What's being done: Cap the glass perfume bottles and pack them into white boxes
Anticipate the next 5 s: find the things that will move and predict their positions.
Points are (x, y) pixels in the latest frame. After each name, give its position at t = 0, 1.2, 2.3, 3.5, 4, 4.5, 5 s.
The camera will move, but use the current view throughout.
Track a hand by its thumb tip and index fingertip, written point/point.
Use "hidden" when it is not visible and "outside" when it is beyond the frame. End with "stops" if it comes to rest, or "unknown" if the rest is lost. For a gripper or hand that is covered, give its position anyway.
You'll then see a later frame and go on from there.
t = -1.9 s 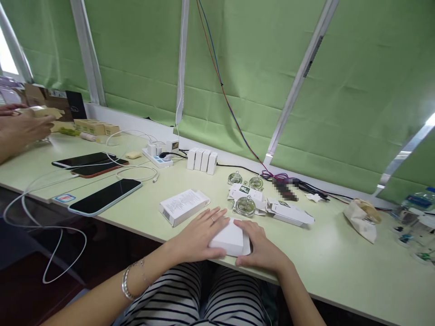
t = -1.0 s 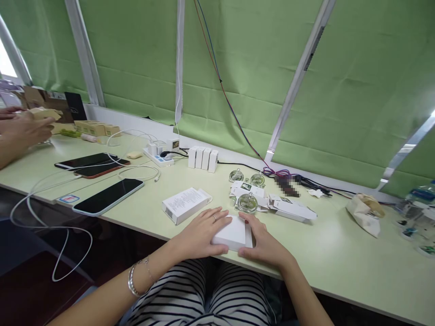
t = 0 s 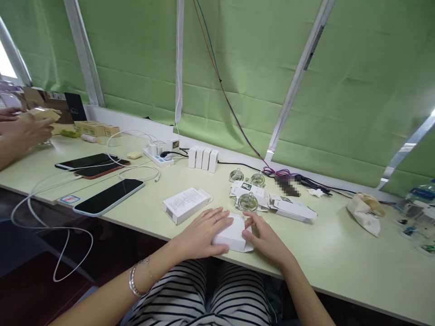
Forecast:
plain white cardboard insert: (232, 234) (232, 236) (232, 236) (260, 217) (273, 212) (263, 231) (242, 195)
white printed perfume box: (186, 205) (186, 205) (186, 205) (218, 206) (224, 222) (222, 218) (218, 219)
left hand: (225, 251)/(233, 223) (225, 253)/(233, 223) (225, 254)/(233, 220) (214, 226)/(209, 186) (227, 241)/(211, 190) (225, 227)/(210, 191) (226, 230)/(213, 218)
right hand: (243, 230)/(242, 214) (248, 236)/(243, 221) (239, 256)/(236, 219) (259, 226)/(266, 193) (277, 228)/(274, 192) (274, 247)/(259, 207) (233, 199)/(273, 188)

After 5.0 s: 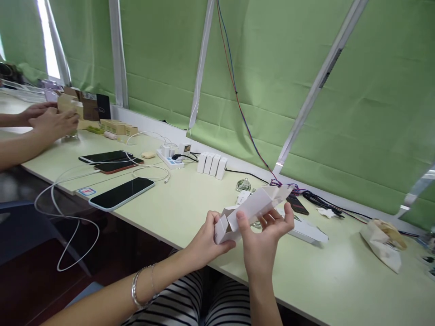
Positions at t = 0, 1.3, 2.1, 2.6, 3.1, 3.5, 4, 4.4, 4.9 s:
plain white cardboard insert: (253, 207) (233, 215) (231, 205) hidden hidden hidden hidden hidden hidden
white printed perfume box: (225, 229) (228, 230) (225, 220) (197, 191) (199, 190) (206, 190) (209, 198) (196, 196) (195, 198)
left hand: (232, 242)/(219, 227) (232, 242)/(220, 227) (224, 225)/(215, 211) (199, 194)/(193, 187) (198, 196)/(193, 182) (210, 204)/(198, 178) (202, 194)/(202, 194) (182, 181)/(180, 189) (181, 185)/(177, 194)
right hand: (244, 211)/(285, 203) (245, 210)/(239, 208) (260, 224)/(253, 211) (263, 214)/(263, 206) (262, 218)/(260, 207) stops

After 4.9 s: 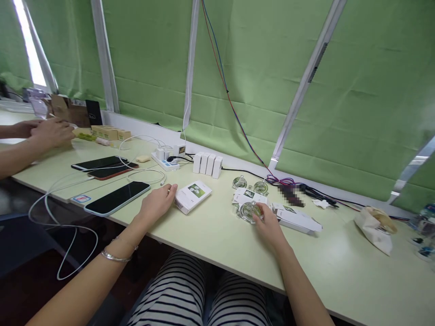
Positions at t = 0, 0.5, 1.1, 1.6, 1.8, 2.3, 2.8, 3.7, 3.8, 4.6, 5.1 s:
round glass perfume bottle: (249, 212) (236, 220) (228, 228) (228, 228) (226, 229) stops
small clear and silver bottle cap: hidden hidden (235, 216) (246, 212) (243, 213) (238, 217) stops
left hand: (176, 186)/(173, 196) (222, 230)/(222, 210) (222, 230)/(228, 218) (222, 232)/(229, 220) (223, 234)/(231, 222) stops
right hand: (256, 216)/(254, 205) (244, 222)/(243, 212) (238, 219)/(237, 216) (250, 208)/(244, 209) (247, 208)/(241, 211) (240, 216)/(236, 213) (237, 220)/(236, 218) (238, 221)/(236, 222) stops

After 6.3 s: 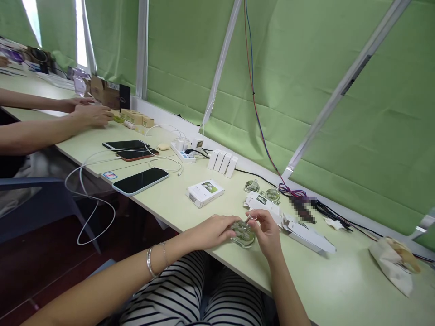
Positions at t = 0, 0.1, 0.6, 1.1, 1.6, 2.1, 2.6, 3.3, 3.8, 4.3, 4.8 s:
white printed perfume box: (205, 193) (205, 193) (205, 193) (205, 193) (205, 193) (205, 193) (233, 199) (241, 214) (236, 213) (238, 217) (239, 219)
small clear and silver bottle cap: (249, 221) (249, 223) (250, 223) (249, 224) (249, 224) (249, 222) (250, 224) (253, 230) (251, 231) (251, 230) hidden
left hand: (236, 236)/(244, 226) (236, 235)/(243, 227) (235, 236)/(244, 225) (236, 235)/(244, 226) (236, 234)/(244, 226) (223, 209)/(221, 190) (223, 195)/(229, 200) (229, 214)/(233, 201) (228, 216)/(226, 190) (228, 220)/(231, 200) (226, 220)/(231, 216)
right hand: (252, 220)/(252, 217) (255, 221)/(251, 217) (260, 226)/(253, 217) (263, 232)/(251, 220) (261, 231)/(251, 220) (246, 240)/(251, 217) (246, 237)/(252, 219) (249, 238)/(254, 224) (248, 239)/(251, 226) (250, 241)/(258, 221) (254, 238)/(251, 222)

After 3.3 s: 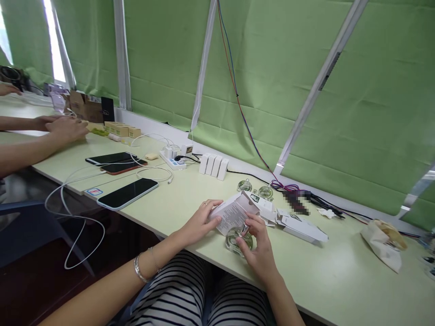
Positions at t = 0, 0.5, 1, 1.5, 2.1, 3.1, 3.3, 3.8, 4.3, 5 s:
white printed perfume box: (232, 215) (226, 215) (227, 218) (228, 221) (225, 223) (224, 228) (226, 226) (225, 227) (225, 224) (232, 230)
round glass perfume bottle: (237, 241) (236, 241) (235, 243) (239, 241) (235, 211) (224, 206) (227, 211) (225, 214) (228, 214) hidden
small clear and silver bottle cap: (244, 230) (242, 230) (241, 230) hidden hidden hidden hidden hidden (229, 213) (235, 218)
left hand: (221, 217)/(224, 203) (219, 219)/(215, 193) (219, 223)/(220, 202) (217, 223)/(222, 219) (219, 224)/(222, 221) (218, 226)/(224, 220) (218, 229)/(226, 224) (217, 232)/(227, 226) (220, 227)/(226, 222) (222, 234)/(222, 208)
right hand: (242, 238)/(244, 223) (240, 239)/(242, 226) (242, 240)/(246, 220) (246, 237)/(241, 221) (249, 215)/(245, 206) (237, 199)/(227, 195) (236, 207)/(230, 201) (232, 218)/(231, 219) (243, 216)/(238, 208) (246, 238)/(252, 216)

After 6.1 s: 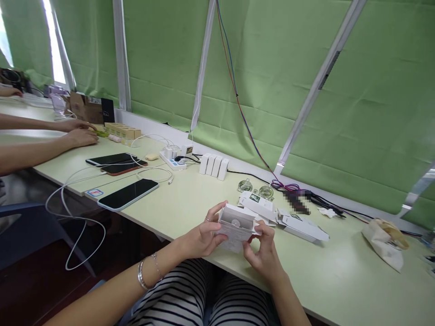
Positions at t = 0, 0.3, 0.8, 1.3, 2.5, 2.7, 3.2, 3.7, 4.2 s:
left hand: (224, 235)/(224, 227) (223, 234)/(231, 217) (224, 231)/(231, 216) (225, 233)/(226, 213) (223, 227)/(230, 215) (222, 227)/(223, 216) (222, 227)/(227, 215) (222, 227)/(228, 217) (222, 229)/(221, 225)
right hand: (248, 242)/(254, 232) (247, 242)/(254, 233) (246, 239)/(256, 219) (246, 238)/(246, 222) (246, 239)/(247, 219) (246, 239)/(247, 218) (247, 239)/(247, 217) (247, 239)/(251, 231) (247, 238)/(250, 232)

